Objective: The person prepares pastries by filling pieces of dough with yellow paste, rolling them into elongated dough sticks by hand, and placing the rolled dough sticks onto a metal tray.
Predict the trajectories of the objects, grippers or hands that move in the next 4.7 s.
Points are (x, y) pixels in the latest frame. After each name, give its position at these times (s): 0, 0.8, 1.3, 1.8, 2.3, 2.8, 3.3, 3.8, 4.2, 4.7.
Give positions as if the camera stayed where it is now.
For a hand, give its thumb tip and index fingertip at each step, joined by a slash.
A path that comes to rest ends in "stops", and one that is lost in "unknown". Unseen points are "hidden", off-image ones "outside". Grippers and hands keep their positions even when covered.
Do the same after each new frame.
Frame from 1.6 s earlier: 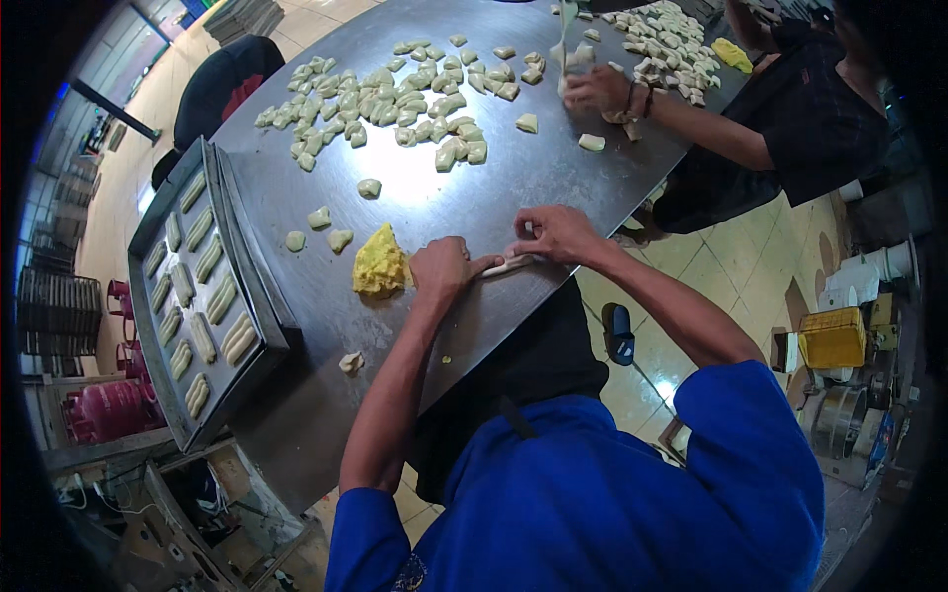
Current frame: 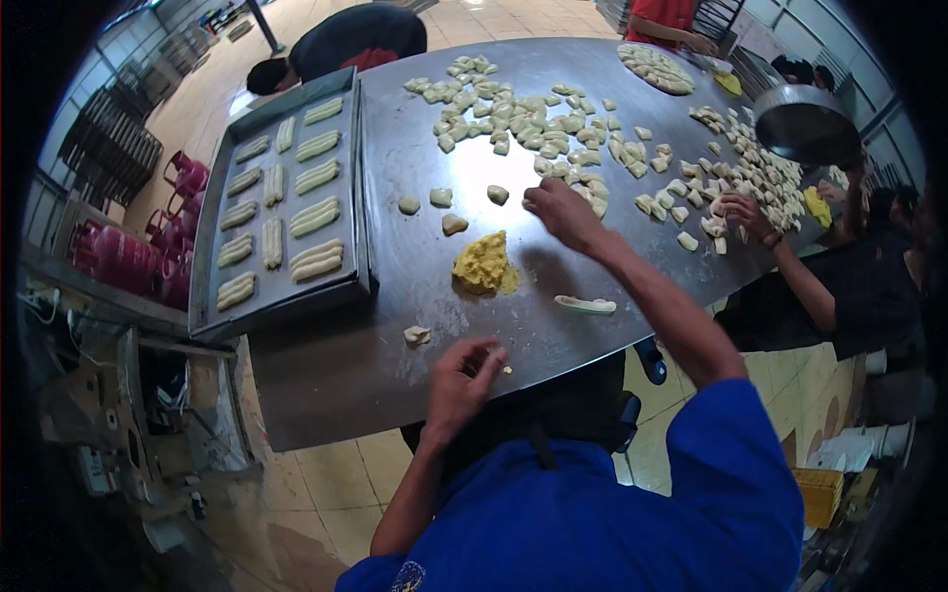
pale dough piece: (532, 200) (485, 357) (494, 328) (502, 303) (507, 323) (514, 309) (583, 289) stops
left hand: (503, 354)/(493, 342) (485, 370)/(482, 339) (452, 363)/(445, 346) (457, 360)/(457, 348) (482, 313)/(498, 312) (498, 309)/(501, 299) (582, 273)/(576, 276) (578, 278)/(557, 271) (586, 284)/(551, 267) (592, 280)/(551, 271)
right hand: (538, 212)/(534, 205) (497, 349)/(482, 336) (492, 287)/(502, 253) (502, 307)/(506, 277) (519, 316)/(509, 317) (521, 320)/(517, 302) (589, 285)/(588, 279) (608, 283)/(630, 274) (606, 283)/(625, 273) (604, 281)/(623, 270)

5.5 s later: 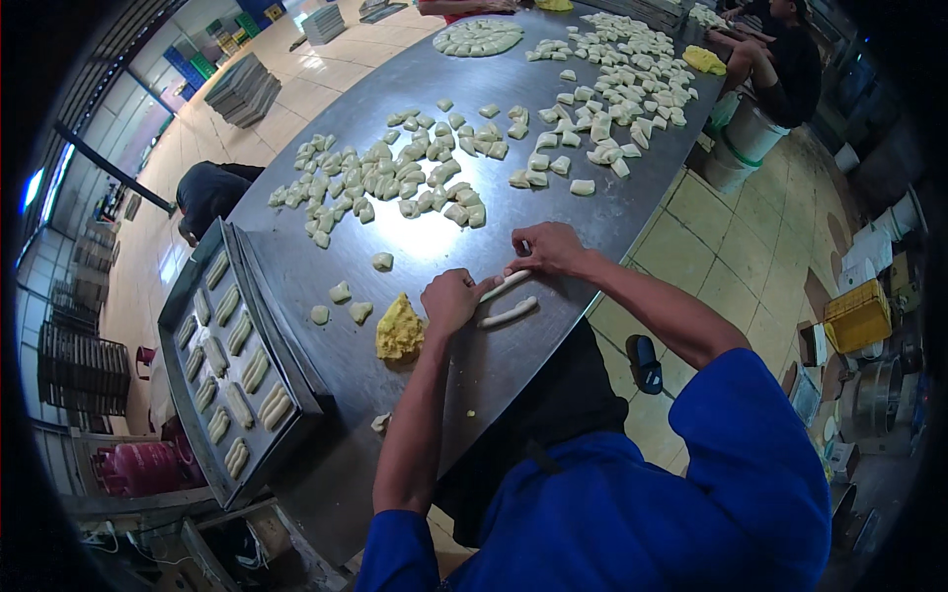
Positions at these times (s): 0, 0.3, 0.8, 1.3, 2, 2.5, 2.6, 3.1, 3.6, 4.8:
pale dough stick: (510, 314) (510, 314) (510, 314) (508, 315) (507, 313) (525, 307) (530, 304) (507, 315) stops
pale dough piece: (502, 286) (500, 285) (502, 281) (499, 282) (502, 297) (524, 295) (527, 294) (503, 305) stops
pale dough piece: (456, 215) (456, 215) (456, 215) (456, 215) (456, 215) (456, 215) (456, 215) (439, 205) (431, 396) (432, 365)
left hand: (500, 284)/(468, 296) (496, 283)/(464, 294) (489, 279)/(458, 291) (492, 315)/(458, 323) (470, 310)/(474, 294) (522, 317)/(510, 280) (530, 321)/(518, 282) (466, 393)/(446, 371) (440, 401)/(427, 382) (419, 401)/(427, 388)
right hand: (507, 272)/(525, 251) (505, 275)/(527, 255) (509, 264)/(535, 254) (518, 297)/(545, 285) (528, 281)/(525, 279) (542, 285)/(525, 263) (530, 257)/(520, 232) (451, 227)/(445, 223) (436, 394)/(428, 385) (439, 352)/(433, 347)

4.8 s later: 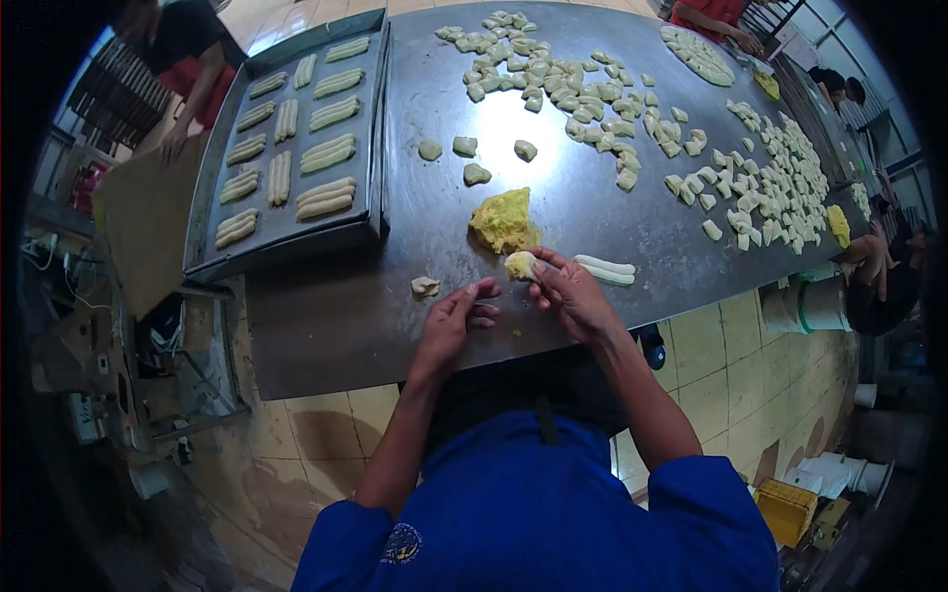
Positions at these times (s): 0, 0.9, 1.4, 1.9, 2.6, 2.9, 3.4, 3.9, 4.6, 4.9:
pale dough piece: (520, 266) (546, 271) (600, 243) (594, 243) (598, 244) (595, 240) (595, 236) (598, 237) (604, 234) (599, 258)
left hand: (479, 289)/(490, 283) (556, 255)/(557, 251) (587, 237)/(567, 224) (597, 231)/(565, 226) (606, 238)/(564, 229) (604, 233)/(564, 224) (606, 232)/(563, 223) (597, 231)/(573, 215) (583, 231)/(595, 214) (571, 256)/(584, 247)
right hand: (537, 260)/(526, 252) (566, 268)/(566, 252) (610, 243)/(633, 231) (608, 243)/(627, 235) (616, 241)/(635, 239) (615, 237)/(634, 236) (615, 231)/(634, 235) (623, 235)/(632, 232) (632, 246)/(630, 236) (630, 263)/(624, 256)

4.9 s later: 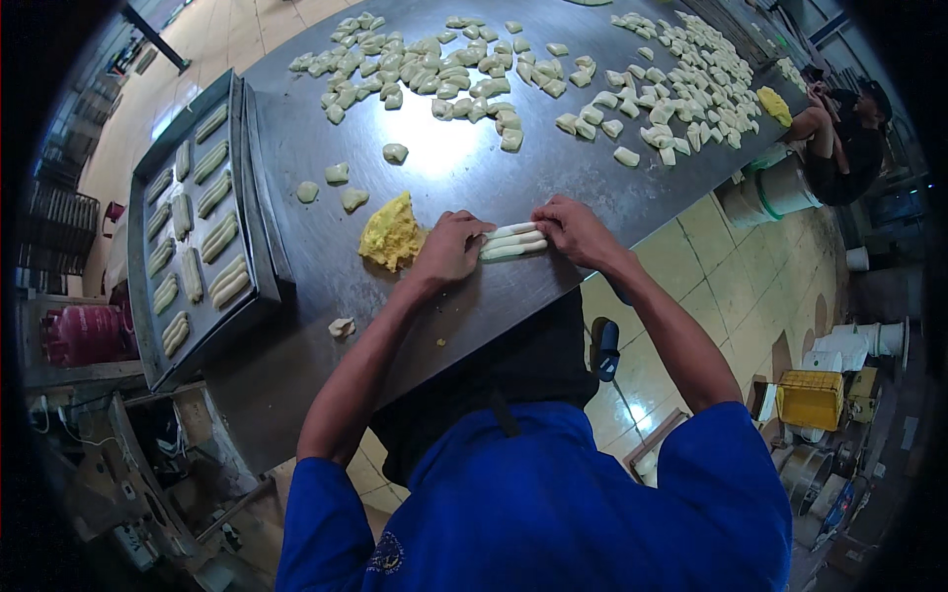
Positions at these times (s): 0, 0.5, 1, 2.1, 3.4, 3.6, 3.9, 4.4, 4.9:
pale dough piece: (512, 229) (532, 229) (515, 230) stops
pale dough piece: hidden hidden hidden (436, 284) (410, 269) (415, 275) (418, 287) (435, 265) (494, 206)
left hand: (477, 242)/(489, 227) (528, 254)/(529, 215) (533, 262)/(524, 198) (424, 290)/(420, 270) (400, 341)/(394, 325) (379, 315)/(395, 303) (378, 288)/(400, 282) (423, 267)/(429, 253) (489, 204)/(482, 204)
right hand: (543, 225)/(535, 220) (561, 237)/(542, 218) (532, 162)/(538, 153) (434, 291)/(425, 274) (416, 278)/(409, 246) (419, 279)/(416, 261) (418, 285)/(422, 271) (439, 276)/(434, 258) (500, 207)/(506, 186)

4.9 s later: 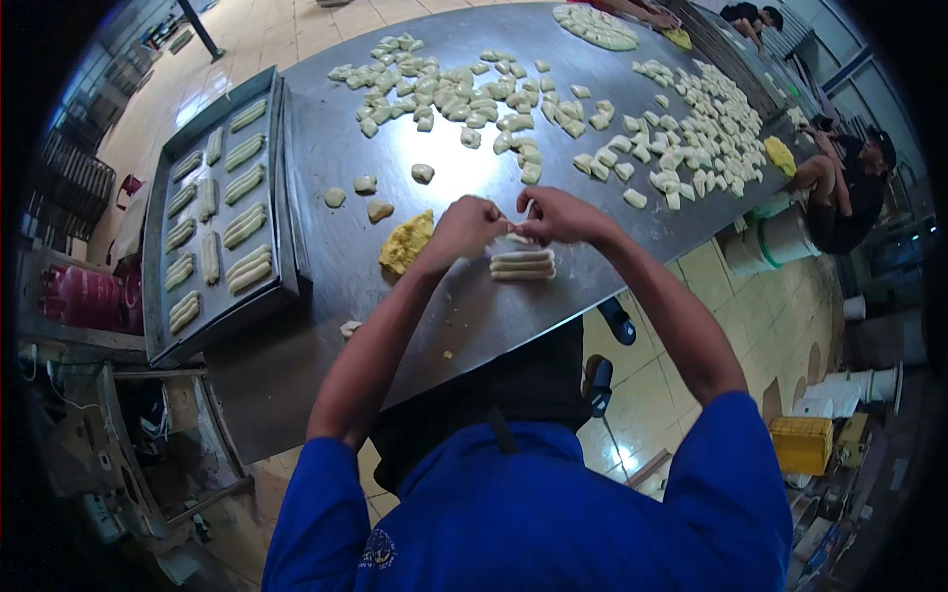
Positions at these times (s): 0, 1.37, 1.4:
left hand: (510, 229)/(503, 229) (518, 226)/(480, 226) (518, 228)/(479, 227)
right hand: (520, 233)/(526, 215) (529, 234)/(547, 216) (528, 235)/(546, 218)

